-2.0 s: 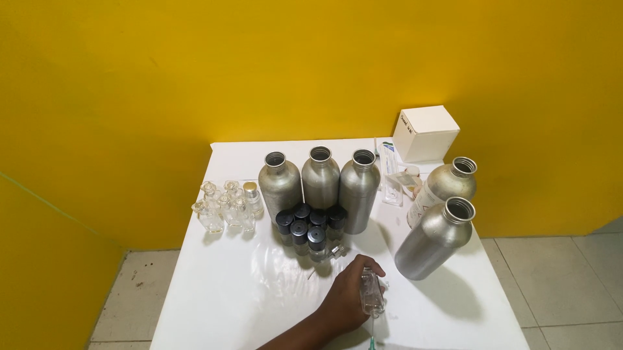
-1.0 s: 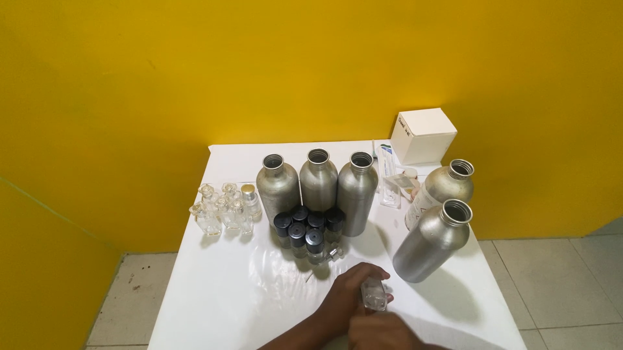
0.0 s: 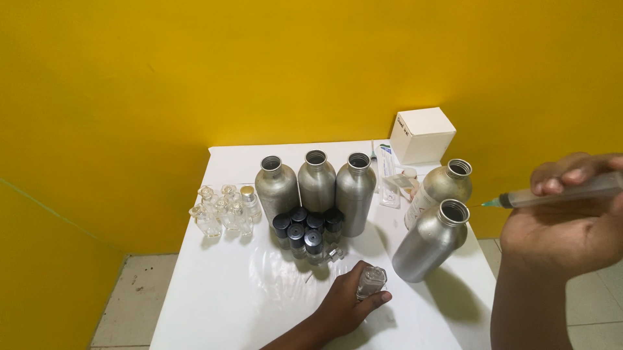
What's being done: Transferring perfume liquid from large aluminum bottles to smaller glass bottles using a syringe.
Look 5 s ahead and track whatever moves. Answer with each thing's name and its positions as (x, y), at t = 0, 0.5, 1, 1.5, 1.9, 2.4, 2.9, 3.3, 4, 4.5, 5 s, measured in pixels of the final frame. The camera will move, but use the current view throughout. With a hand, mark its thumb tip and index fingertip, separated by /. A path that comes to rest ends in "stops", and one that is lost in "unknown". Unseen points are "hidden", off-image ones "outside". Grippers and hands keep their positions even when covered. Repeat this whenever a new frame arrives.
plastic syringe with green needle hub: (555, 193) (457, 189) (451, 194) (458, 189) (462, 185) (468, 182) (472, 180) (470, 170) (565, 204) (470, 237) (433, 234)
left hand: (387, 295)/(378, 285) (387, 297)/(379, 286) (387, 297)/(379, 284) (387, 296)/(380, 285) (388, 296)/(380, 285) (388, 296)/(379, 285) (386, 296)/(378, 285) (386, 296)/(379, 283) (385, 295)/(374, 273) (374, 291)/(373, 273) (380, 298)/(371, 271)
right hand: (622, 199)/(609, 163) (464, 164)/(459, 161) (451, 174)/(436, 173) (469, 176)/(448, 179) (471, 174)/(451, 175) (480, 169)/(456, 169) (487, 171)/(462, 166) (462, 168)/(477, 113) (599, 205)/(591, 193) (546, 234)/(473, 259) (476, 212)/(435, 246)

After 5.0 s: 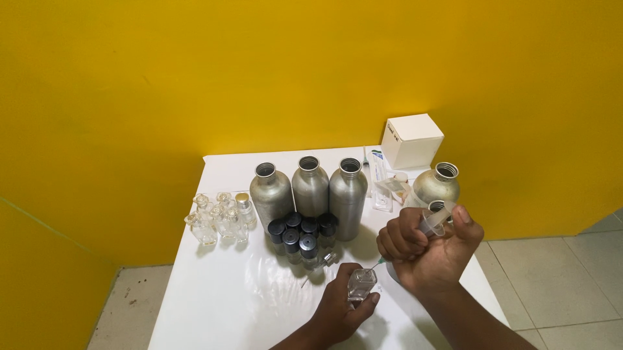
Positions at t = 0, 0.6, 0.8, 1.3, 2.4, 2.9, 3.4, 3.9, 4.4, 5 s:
plastic syringe with green needle hub: (421, 233) (416, 233) (419, 230) (419, 230) (530, 212) (486, 187) (450, 187) (453, 188) (456, 188) (460, 189)
left hand: (374, 299)/(365, 273) (379, 305)/(369, 287) (377, 303)/(367, 282) (378, 304)/(369, 282) (381, 301)/(372, 289) (378, 299)/(370, 284) stops
right hand: (460, 211)/(424, 244) (444, 202)/(426, 240) (461, 198)/(429, 240) (446, 198)/(428, 238) (594, 220)/(562, 178) (522, 176)/(503, 164) (455, 164)/(439, 165) (461, 163)/(445, 159) (468, 165)/(447, 160) (475, 170)/(455, 162)

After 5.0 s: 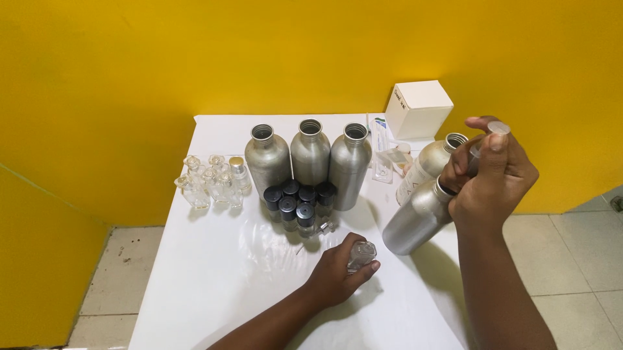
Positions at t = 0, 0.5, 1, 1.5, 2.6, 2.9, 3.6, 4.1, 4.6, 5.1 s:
plastic syringe with green needle hub: (476, 155) (549, 165) (565, 183) (474, 204) (434, 198) (432, 197) (424, 200) (420, 203) (428, 194) (555, 155)
left hand: (375, 267)/(368, 250) (363, 259)/(359, 237) (365, 260)/(363, 241) (365, 261)/(366, 242) (375, 275)/(367, 250) (377, 278)/(368, 255) (377, 278)/(369, 257) (376, 275)/(368, 256) (375, 278)/(372, 260) (374, 277)/(371, 261)
right hand: (498, 133)/(473, 125) (581, 154)/(567, 150) (615, 185)/(588, 181) (556, 207)/(469, 227) (483, 169)/(445, 207) (472, 165)/(447, 201) (451, 163)/(435, 207) (444, 169)/(432, 209) (473, 155)/(422, 200) (617, 144)/(589, 123)

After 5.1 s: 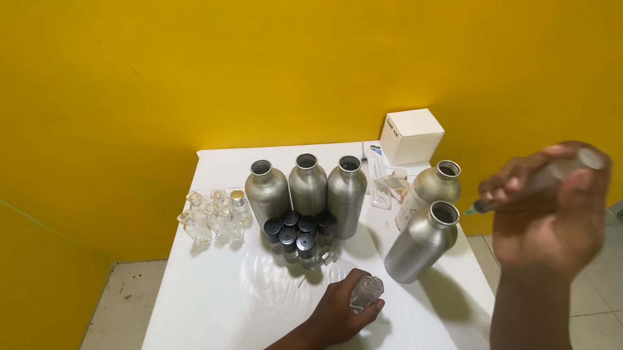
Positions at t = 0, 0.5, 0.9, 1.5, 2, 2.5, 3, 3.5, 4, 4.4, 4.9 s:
plastic syringe with green needle hub: (533, 185) (447, 185) (450, 182) (454, 181) (457, 180) (460, 180) (493, 176) (547, 194) (552, 202) (530, 239) (426, 229)
right hand: (586, 174)/(560, 154) (450, 162)/(442, 163) (451, 159)/(439, 159) (459, 156)/(448, 154) (467, 156)/(449, 150) (466, 161)/(457, 168) (498, 153)/(546, 119) (578, 185)/(607, 162) (603, 199)/(578, 197) (606, 275)/(514, 233) (468, 209)/(436, 244)

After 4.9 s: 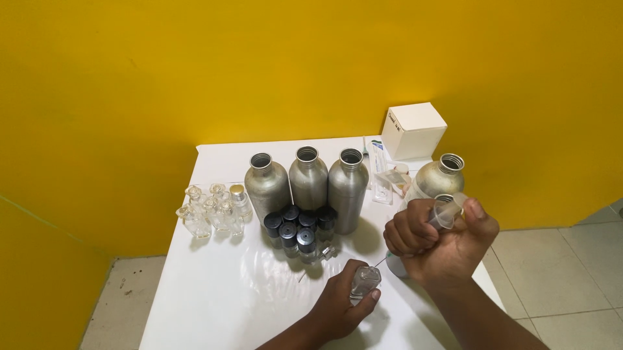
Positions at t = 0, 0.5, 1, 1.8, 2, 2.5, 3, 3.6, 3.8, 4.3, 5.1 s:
plastic syringe with green needle hub: (429, 224) (427, 224) (432, 222) (426, 222) (426, 222) (542, 184) (461, 172) (463, 175) (465, 175) (504, 168) (459, 218)
right hand: (473, 204)/(439, 239) (465, 204)/(435, 236) (487, 194)/(444, 234) (459, 201)/(435, 234) (462, 200)/(438, 235) (594, 186)/(576, 151) (465, 153)/(451, 151) (471, 147)/(453, 147) (478, 148)/(460, 144) (506, 152)/(535, 119) (528, 200)/(468, 239)

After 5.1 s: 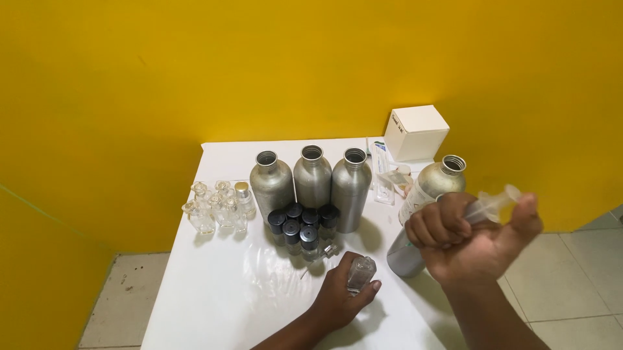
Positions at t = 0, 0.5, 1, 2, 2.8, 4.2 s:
small clear glass bottle: (360, 274) (362, 276) (364, 277) (357, 269) (351, 262) (365, 259)
plastic syringe with green needle hub: (463, 217) (429, 216) (434, 216) (393, 263) (352, 303) (352, 303)
left hand: (375, 287)/(368, 270) (377, 288)/(369, 270) (378, 290)/(370, 271) (372, 286)/(362, 262) (361, 289)/(351, 255) (317, 263)/(331, 236)
right hand: (532, 199)/(472, 237) (472, 196)/(436, 233) (478, 197)/(446, 230) (380, 258)/(381, 214) (348, 291)/(352, 260) (361, 272)/(361, 251)

